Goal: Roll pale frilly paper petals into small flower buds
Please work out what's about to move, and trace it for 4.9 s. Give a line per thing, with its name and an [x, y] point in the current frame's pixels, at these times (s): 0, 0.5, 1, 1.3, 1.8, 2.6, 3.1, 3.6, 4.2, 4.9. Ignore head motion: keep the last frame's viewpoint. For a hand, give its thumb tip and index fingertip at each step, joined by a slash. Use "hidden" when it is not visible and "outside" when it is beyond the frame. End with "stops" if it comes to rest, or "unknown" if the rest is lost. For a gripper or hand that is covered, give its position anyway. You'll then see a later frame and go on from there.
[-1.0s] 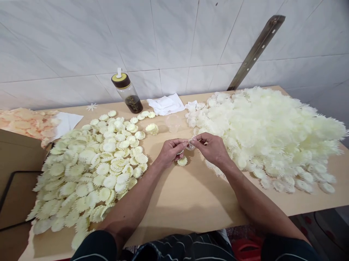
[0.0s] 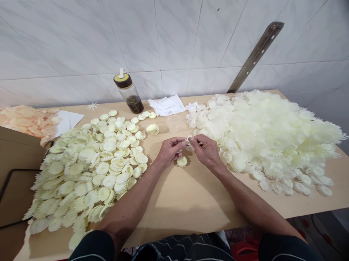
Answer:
thin white frilly petal: [189, 144] [187, 141] [187, 142] [187, 142] [187, 143] [188, 144] [187, 145] [187, 145] [182, 138] [186, 140]
pale yellow frilly petal stack: [179, 152] [178, 149] [178, 150] [178, 150] [178, 150] [177, 150] [178, 151] [178, 150] [174, 145] [175, 147]
left hand: [189, 142]/[187, 141] [184, 138]/[185, 141] [185, 140]/[186, 141] [186, 140]/[186, 144] [186, 140]/[185, 144] [185, 140]/[185, 146] [186, 140]/[184, 145] [186, 140]/[183, 148] [180, 135]/[177, 143] [182, 139]/[180, 143]
right hand: [191, 138]/[190, 145] [190, 139]/[186, 142] [190, 139]/[185, 138] [190, 139]/[184, 137] [189, 140]/[189, 139] [191, 140]/[191, 137] [189, 142]/[187, 142] [189, 143]/[187, 143] [206, 130]/[204, 133] [197, 139]/[199, 135]

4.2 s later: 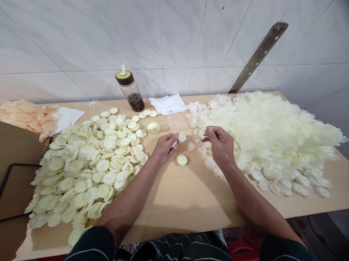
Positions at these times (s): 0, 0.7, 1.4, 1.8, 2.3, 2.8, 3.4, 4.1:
thin white frilly petal: [182, 137] [186, 139] [198, 136] [198, 136] [192, 143] stops
pale yellow frilly petal stack: [174, 144] [175, 147] [180, 150] hidden hidden hidden hidden hidden
left hand: [181, 135]/[178, 142] [183, 138]/[180, 142] [189, 142]/[186, 144] [199, 152]/[198, 147] [192, 143]/[190, 144] stops
right hand: [207, 130]/[205, 133] [198, 139]/[199, 135] [204, 134]/[205, 131] [203, 135]/[204, 131] [195, 141]/[195, 137] [191, 142]/[192, 143] [194, 137]/[193, 145] [191, 140]/[191, 136]

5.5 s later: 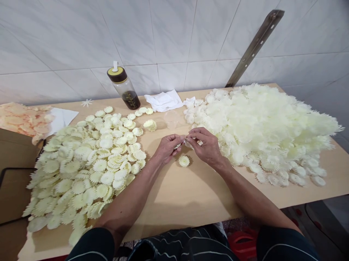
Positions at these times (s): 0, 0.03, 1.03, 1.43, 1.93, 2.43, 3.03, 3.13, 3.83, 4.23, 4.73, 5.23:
pale yellow frilly petal stack: [177, 146] [177, 146] [178, 147] [175, 143] [178, 137] [186, 139] [188, 138] [190, 138] [189, 141] [189, 140] [188, 137] [185, 137]
left hand: [186, 136]/[182, 142] [186, 136]/[182, 142] [187, 137]/[187, 141] [179, 131]/[183, 133] [184, 137]/[182, 131] [185, 138]/[186, 136] [183, 136]/[185, 135] [182, 135]/[184, 135] [185, 135]/[186, 136] [185, 134]/[186, 136] [182, 133]/[186, 139] [186, 136]/[186, 141]
right hand: [189, 138]/[187, 138] [189, 138]/[187, 138] [195, 134]/[194, 129] [219, 124]/[214, 117] [194, 140]/[189, 140] [186, 141]/[187, 135] [188, 137]/[190, 139] [190, 136]/[191, 139] [186, 139]/[189, 142] [187, 138]/[189, 141] [190, 133]/[193, 142] [187, 134]/[188, 138]

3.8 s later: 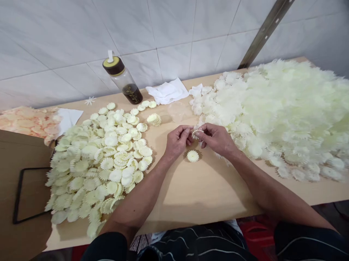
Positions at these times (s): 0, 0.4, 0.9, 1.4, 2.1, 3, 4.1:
left hand: [193, 127]/[194, 129] [192, 127]/[194, 129] [189, 126]/[194, 132] [193, 129]/[193, 134] [195, 130]/[194, 134] [194, 130]/[194, 136] [194, 130]/[193, 132]
right hand: [194, 133]/[197, 135] [195, 131]/[198, 134] [199, 125]/[202, 135] [195, 126]/[196, 131] [197, 129]/[196, 127] [198, 127]/[198, 130] [203, 125]/[200, 125]

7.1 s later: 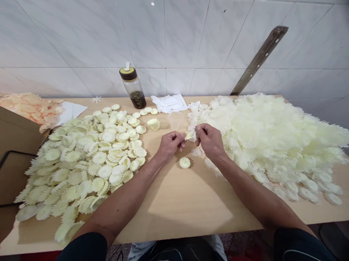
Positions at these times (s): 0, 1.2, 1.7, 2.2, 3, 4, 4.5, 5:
right hand: [198, 124]/[198, 130] [225, 123]/[223, 121] [189, 139]/[192, 137] [190, 139]/[194, 144] [191, 133]/[191, 139] [189, 134]/[187, 135] [189, 135]/[187, 136] [189, 135]/[188, 139]

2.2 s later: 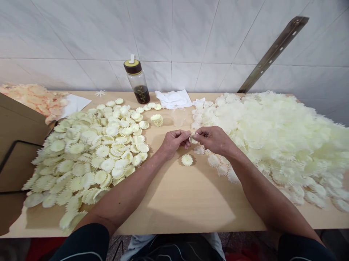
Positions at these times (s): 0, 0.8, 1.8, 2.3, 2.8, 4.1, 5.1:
pale yellow frilly petal stack: [193, 138] [193, 134] [191, 134] [191, 134] [191, 135] [191, 131] [194, 133]
right hand: [193, 136]/[197, 141] [195, 130]/[194, 136] [193, 131]/[190, 132] [193, 132]/[190, 133] [193, 132]/[192, 136] [215, 120]/[211, 119] [196, 132]/[197, 139]

